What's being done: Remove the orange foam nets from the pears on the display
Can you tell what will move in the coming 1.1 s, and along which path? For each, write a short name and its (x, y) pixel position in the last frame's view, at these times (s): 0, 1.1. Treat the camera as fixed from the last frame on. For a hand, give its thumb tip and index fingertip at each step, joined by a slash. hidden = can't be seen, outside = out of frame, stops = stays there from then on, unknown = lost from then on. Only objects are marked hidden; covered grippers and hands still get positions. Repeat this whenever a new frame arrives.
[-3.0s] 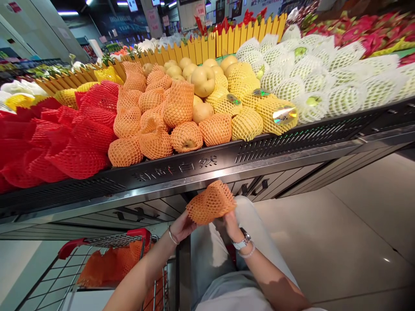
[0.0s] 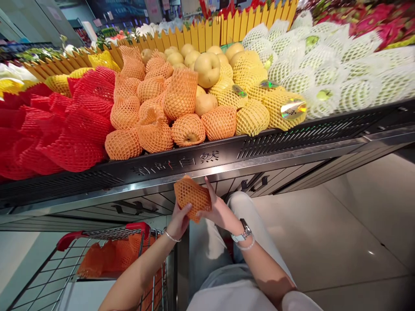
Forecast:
orange foam net: (193, 198) (195, 209)
left hand: (191, 204)/(187, 191) (198, 224)/(197, 200)
right hand: (197, 209)/(206, 178) (220, 200)/(213, 191)

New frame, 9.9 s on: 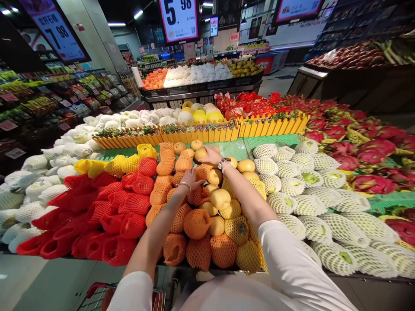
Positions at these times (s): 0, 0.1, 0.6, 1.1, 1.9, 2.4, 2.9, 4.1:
golden-brown pear: (201, 155) (206, 150) (237, 179) (241, 196) (241, 196) (241, 195) (241, 196) (241, 199)
left hand: (203, 179)/(197, 166) (198, 179)/(197, 168) (199, 192)/(203, 187) (197, 204)/(204, 192) (201, 198)/(201, 187) (197, 201)/(198, 186) (199, 201)/(197, 185) (202, 192)/(196, 184)
right hand: (200, 152)/(201, 147) (202, 153)/(206, 142) (233, 188)/(236, 170) (239, 205)/(241, 187) (241, 204)/(241, 186) (240, 203)/(241, 187) (240, 204)/(241, 186) (242, 208)/(238, 190)

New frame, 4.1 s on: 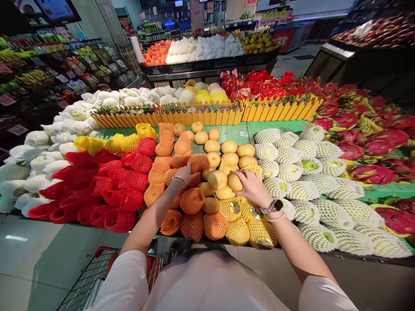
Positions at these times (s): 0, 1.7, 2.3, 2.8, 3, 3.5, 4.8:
golden-brown pear: (235, 181) (239, 193) stops
orange foam net: hidden (116, 287) (177, 273) (192, 269) (189, 259) (191, 269) (198, 272)
left hand: (198, 173)/(192, 166) (121, 274)/(116, 270) (166, 278)/(161, 264) (183, 256)/(180, 253) (179, 253)/(177, 252) (183, 260)/(182, 258) (187, 272)/(189, 255)
right hand: (235, 189)/(233, 173) (195, 266)/(193, 261) (190, 278)/(188, 269) (196, 272)/(196, 266) (198, 268)/(196, 268) (196, 276)/(191, 267) unknown

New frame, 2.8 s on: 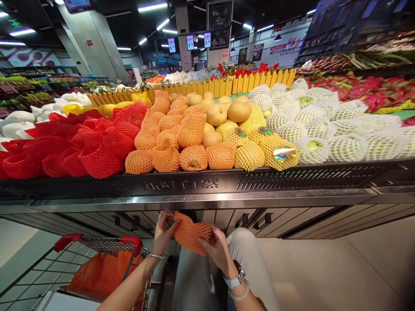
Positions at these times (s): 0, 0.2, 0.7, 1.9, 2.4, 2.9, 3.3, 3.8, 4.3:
orange foam net: (193, 234) (187, 225) (191, 238) (201, 238) (203, 228) (203, 233) (196, 245) (197, 250) (204, 234)
left hand: (179, 218)/(174, 218) (173, 219)/(170, 219) (179, 227)/(178, 225) (185, 237)/(187, 221) (186, 230)/(188, 229) (190, 250)/(192, 222) (195, 263)/(199, 231) (197, 265)/(196, 228) (194, 246)/(190, 236)
right hand: (198, 236)/(198, 230) (200, 234)/(197, 234) (198, 245)/(190, 234) unknown

